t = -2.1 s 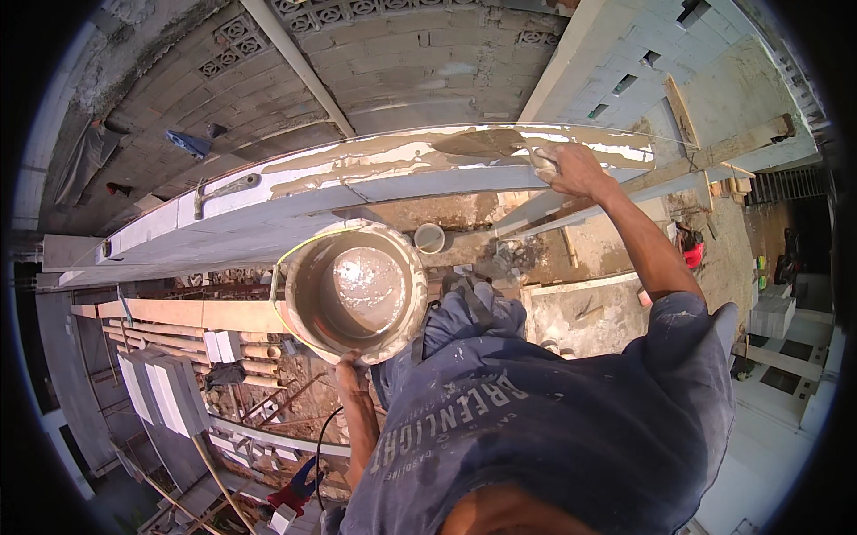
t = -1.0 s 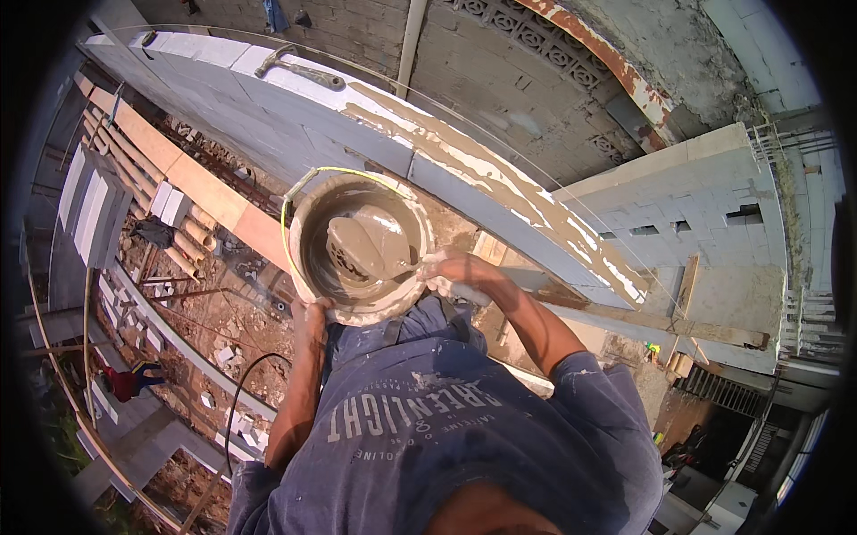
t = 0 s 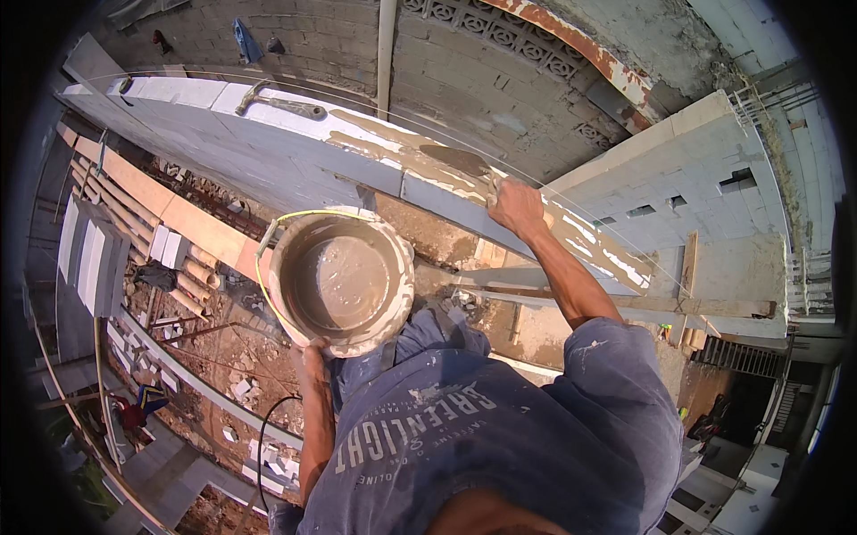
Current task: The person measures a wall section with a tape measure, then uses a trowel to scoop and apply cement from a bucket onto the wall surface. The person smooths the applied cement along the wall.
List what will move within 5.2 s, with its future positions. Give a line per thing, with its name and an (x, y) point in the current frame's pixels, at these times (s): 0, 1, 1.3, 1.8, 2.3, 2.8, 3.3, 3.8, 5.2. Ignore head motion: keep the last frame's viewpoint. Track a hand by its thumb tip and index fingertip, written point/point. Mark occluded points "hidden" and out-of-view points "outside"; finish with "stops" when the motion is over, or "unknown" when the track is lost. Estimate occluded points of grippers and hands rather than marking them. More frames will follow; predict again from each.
mortar bucket with yellow handle: (341, 281) (345, 269) (343, 272) (331, 282) (332, 280) (332, 284) (265, 273) (180, 270) (86, 186)
trowel with wooden handle: (466, 165) (443, 284) (576, 237) (602, 237) (416, 267) (264, 296) (200, 276) (126, 255) (44, 180)
left hand: (321, 341)/(316, 332) (315, 324)/(312, 307) (312, 330)/(308, 310) (308, 340)/(303, 324) (310, 338)/(305, 322) (327, 341)/(325, 331) (284, 321)/(279, 311) (217, 315)/(217, 315) (105, 202)/(107, 206)
right hand: (501, 204)/(503, 195) (432, 296)/(431, 299) (580, 280)/(585, 265) (605, 262)/(611, 252) (420, 285)/(421, 279) (319, 264)/(335, 254) (230, 248)/(234, 226) (161, 255)/(160, 236) (79, 172)/(80, 172)

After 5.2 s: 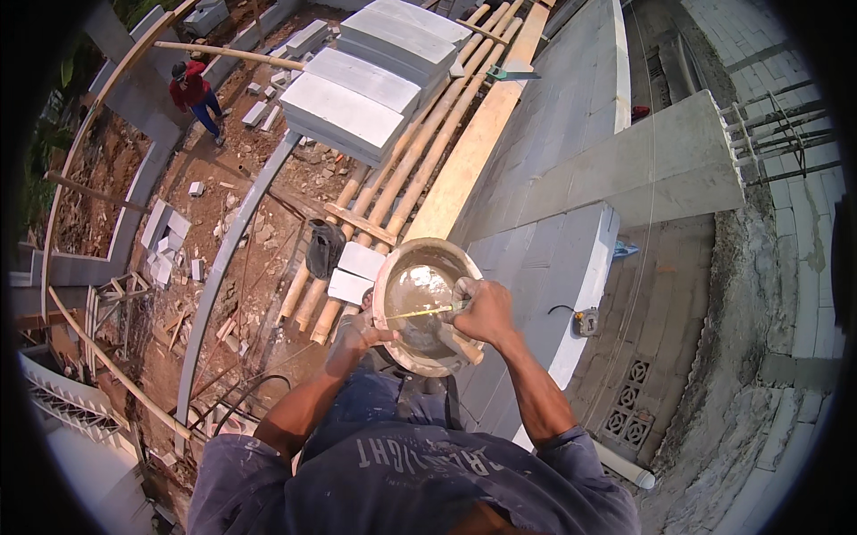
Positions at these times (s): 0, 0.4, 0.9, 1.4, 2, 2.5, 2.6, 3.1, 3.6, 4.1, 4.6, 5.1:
mortar bucket with yellow handle: (428, 306) (458, 215) (460, 191) (465, 190) (460, 171) stops
trowel with wooden handle: (454, 340) (468, 220) (462, 186) (462, 185) hidden hidden hidden (468, 175) stops
left hand: (394, 336)/(394, 310) (325, 309)/(321, 298) (405, 318)/(388, 323) (429, 279)/(414, 286) (422, 255)/(411, 256) (403, 281)/(397, 287) (404, 285)/(397, 290) (415, 292)/(409, 295) (420, 320)/(407, 318) (375, 314)/(369, 316) (395, 192)/(387, 194) (376, 163)/(372, 167)
right hand: (458, 312)/(460, 299) (474, 211)/(482, 205) (464, 176)/(471, 183) (469, 194)/(477, 198) (467, 202)/(471, 195) (453, 206)/(455, 196) (458, 208)/(458, 200) (450, 225)/(444, 205) (448, 235)/(447, 226) (457, 241)/(456, 237) (489, 204)/(493, 209) (486, 175)/(487, 183)

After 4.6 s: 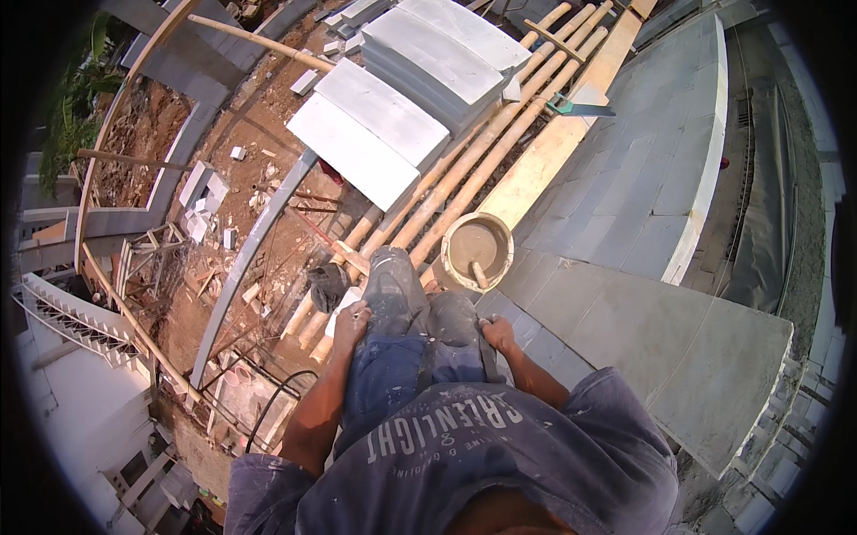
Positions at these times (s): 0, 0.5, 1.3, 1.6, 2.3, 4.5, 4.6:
left hand: (367, 311)/(364, 303) (360, 262)/(358, 259) (387, 213)/(381, 217) (422, 209)/(408, 218) (468, 189)/(452, 194) (373, 210)/(386, 209) (372, 210)/(384, 210)
right hand: (480, 319)/(487, 319) (492, 277)/(494, 281) (534, 178)/(536, 178) (546, 134)/(549, 138) (586, 121)/(590, 128) (428, 178)/(449, 188) (425, 179)/(447, 187)

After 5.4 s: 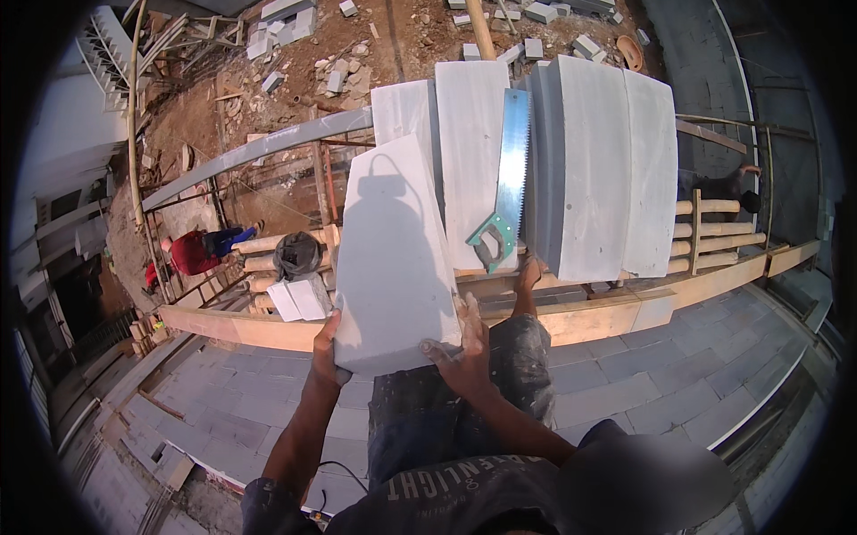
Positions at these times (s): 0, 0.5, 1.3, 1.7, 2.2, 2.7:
hand saw with teal handle: (509, 185) (509, 185) (515, 175) (508, 175) (559, 173) (378, 307)
large white concrete block: (392, 261) (379, 272) (372, 164) (371, 160) (367, 165) (367, 166)
left hand: (334, 311)/(358, 305) (317, 282)/(344, 279) (314, 187)/(281, 176) (310, 175)/(285, 159) (305, 164)/(287, 153) (302, 170)/(288, 158)
right hand: (423, 343)/(460, 301) (422, 292)/(459, 244) (488, 241)/(503, 217) (493, 237)/(499, 212) (582, 292)/(602, 245) (443, 398)/(455, 348)

